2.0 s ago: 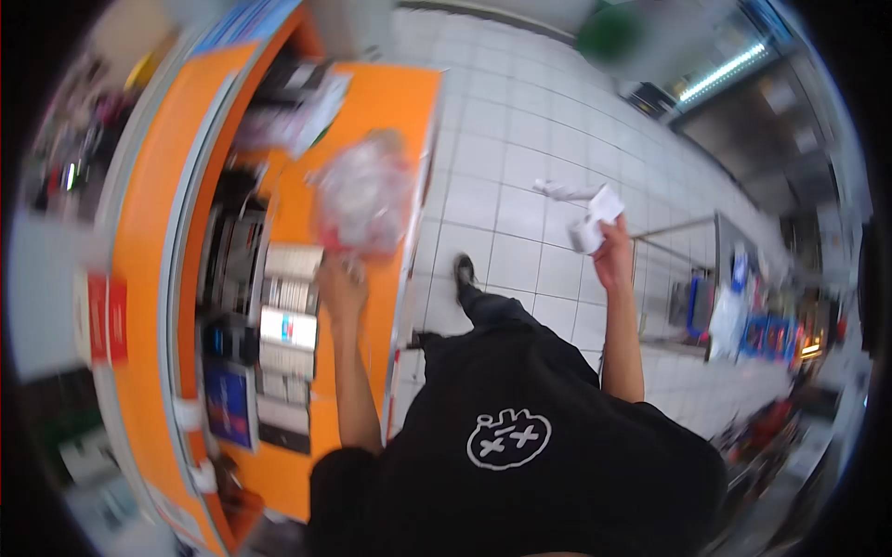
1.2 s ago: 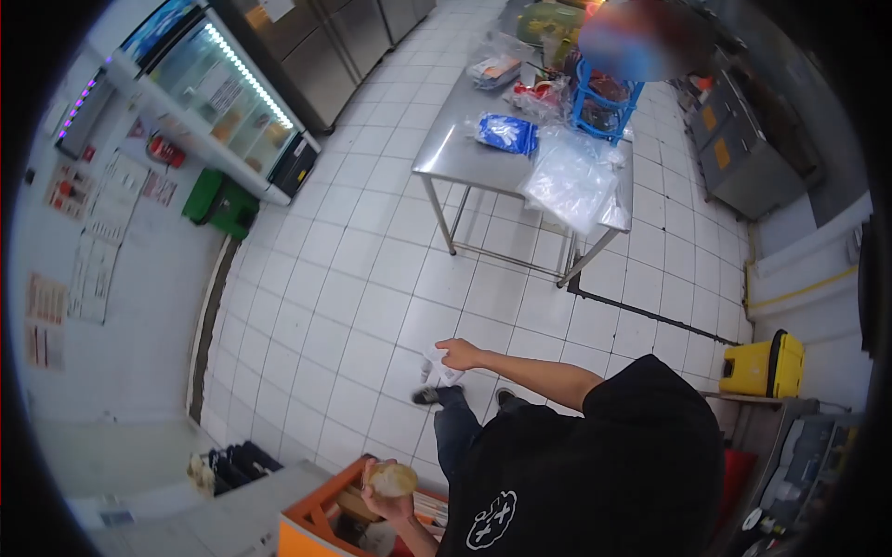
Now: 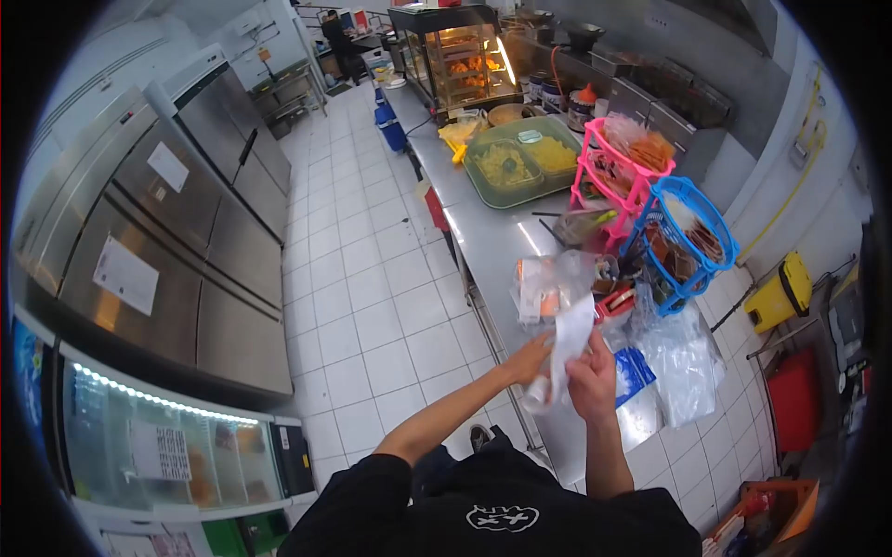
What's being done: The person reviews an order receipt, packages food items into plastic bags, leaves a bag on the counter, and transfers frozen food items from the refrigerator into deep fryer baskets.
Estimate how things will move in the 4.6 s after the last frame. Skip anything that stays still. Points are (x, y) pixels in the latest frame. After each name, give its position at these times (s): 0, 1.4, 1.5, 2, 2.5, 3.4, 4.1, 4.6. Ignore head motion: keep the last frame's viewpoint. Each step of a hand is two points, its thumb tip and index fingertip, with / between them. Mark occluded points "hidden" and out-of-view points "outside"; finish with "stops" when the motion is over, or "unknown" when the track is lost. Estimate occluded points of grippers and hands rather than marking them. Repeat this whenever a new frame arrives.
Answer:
long white paper receipt: (569, 338) (358, 68) (367, 56) (388, 35) (398, 29) (383, 20) (387, 21) (389, 27)
left hand: (553, 366)/(561, 338) (332, 123)/(335, 128) (339, 117)/(343, 122) (358, 100)/(362, 103) (374, 106)/(377, 111) (386, 4)/outside (393, 6)/(396, 2) (393, 6)/(397, 3)
right hand: (570, 365)/(576, 322) (357, 44)/(365, 36) (359, 37)/(368, 28) (376, 4)/outside outside (391, 6)/outside stops

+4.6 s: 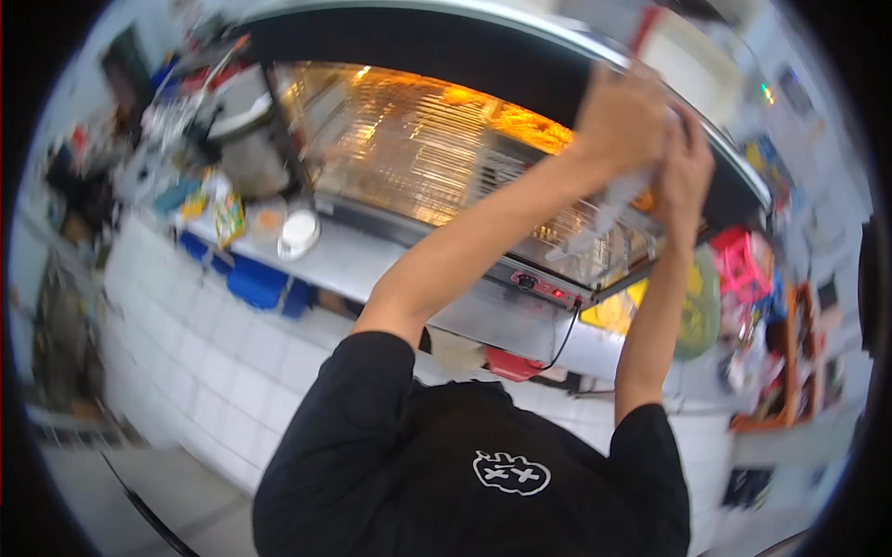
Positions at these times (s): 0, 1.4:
long white paper receipt: (616, 199) (599, 223)
left hand: (665, 120)/(657, 98) (511, 355)/(516, 340)
right hand: (675, 118)/(671, 106) (691, 114)/(686, 117)

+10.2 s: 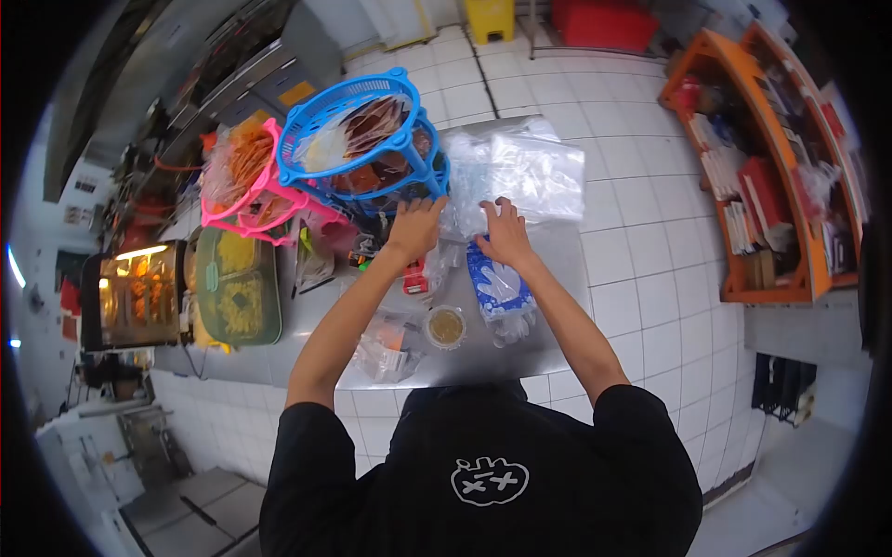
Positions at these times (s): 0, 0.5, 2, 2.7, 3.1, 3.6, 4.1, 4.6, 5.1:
sealed plastic cup of yellowish drink: (446, 327) (446, 327) (446, 327) (446, 327) (446, 327) (476, 365) (479, 392) (474, 374) (482, 363)
small clear plastic bag: hidden (465, 218) (405, 471) (415, 452) (439, 428) (443, 406) (442, 400) (461, 383) (482, 365)
left hand: (433, 231)/(443, 201) (414, 241)/(417, 223) (380, 484)/(387, 490) (380, 452)/(388, 449) (411, 425)/(415, 422) (424, 413)/(424, 402) (451, 403)/(458, 394) (451, 384)/(453, 377) (467, 372)/(459, 356)
right hand: (483, 233)/(489, 209) (460, 229)/(467, 221) (429, 444)/(426, 434) (440, 430)/(431, 439) (456, 361)/(451, 337) (475, 378)/(464, 351) (475, 412)/(469, 384) (473, 394)/(457, 367) (501, 363)/(497, 331)

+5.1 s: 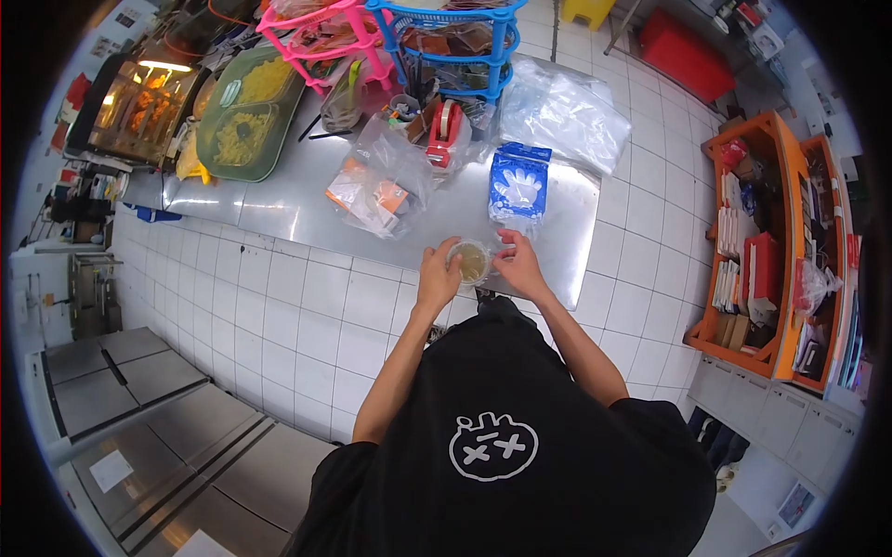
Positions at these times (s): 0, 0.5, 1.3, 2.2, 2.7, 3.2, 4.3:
sealed plastic cup of yellowish drink: (470, 262) (462, 268) (469, 248) (452, 260) (457, 268) (455, 267) (449, 266)
small clear plastic bag: (474, 256) (471, 263) (462, 250) (451, 249) (457, 257) (455, 261) (447, 263)
left hand: (457, 257)/(455, 238) (449, 263)/(452, 247) (427, 269)/(428, 268) (439, 246)/(439, 237) (453, 253)/(452, 237) (450, 255)/(446, 257) (442, 241)/(444, 249)
right hand: (494, 262)/(500, 230) (502, 245)/(499, 257) (500, 241)/(497, 235) (457, 241)/(456, 233) (455, 246)/(452, 244) (454, 249)/(457, 244) (451, 265)/(449, 261)

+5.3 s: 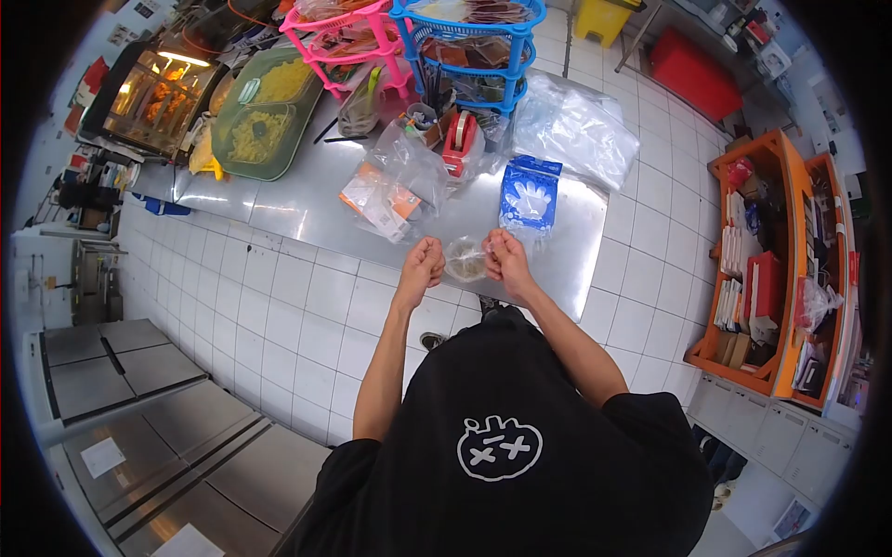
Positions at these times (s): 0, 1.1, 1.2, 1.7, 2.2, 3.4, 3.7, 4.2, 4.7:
clear bag with orange and white food box: (387, 194) (387, 194) (387, 194) (386, 189) (352, 183) (374, 205) (362, 203) (384, 215) (260, 138)
left hand: (439, 246)/(441, 254) (443, 259)/(447, 246) (443, 251)/(448, 241) (376, 142)/(375, 135) (324, 159)/(344, 139) (325, 188)/(335, 148) (361, 185)/(369, 174) (352, 141)/(355, 168) (179, 80)/(207, 109)
right hand: (493, 234)/(487, 244) (502, 269)/(505, 262) (502, 263)/(504, 255) (390, 175)/(416, 153) (321, 147)/(356, 122) (366, 192)/(377, 185) (331, 199)/(326, 177) (410, 175)/(404, 186) (308, 168)/(360, 136)

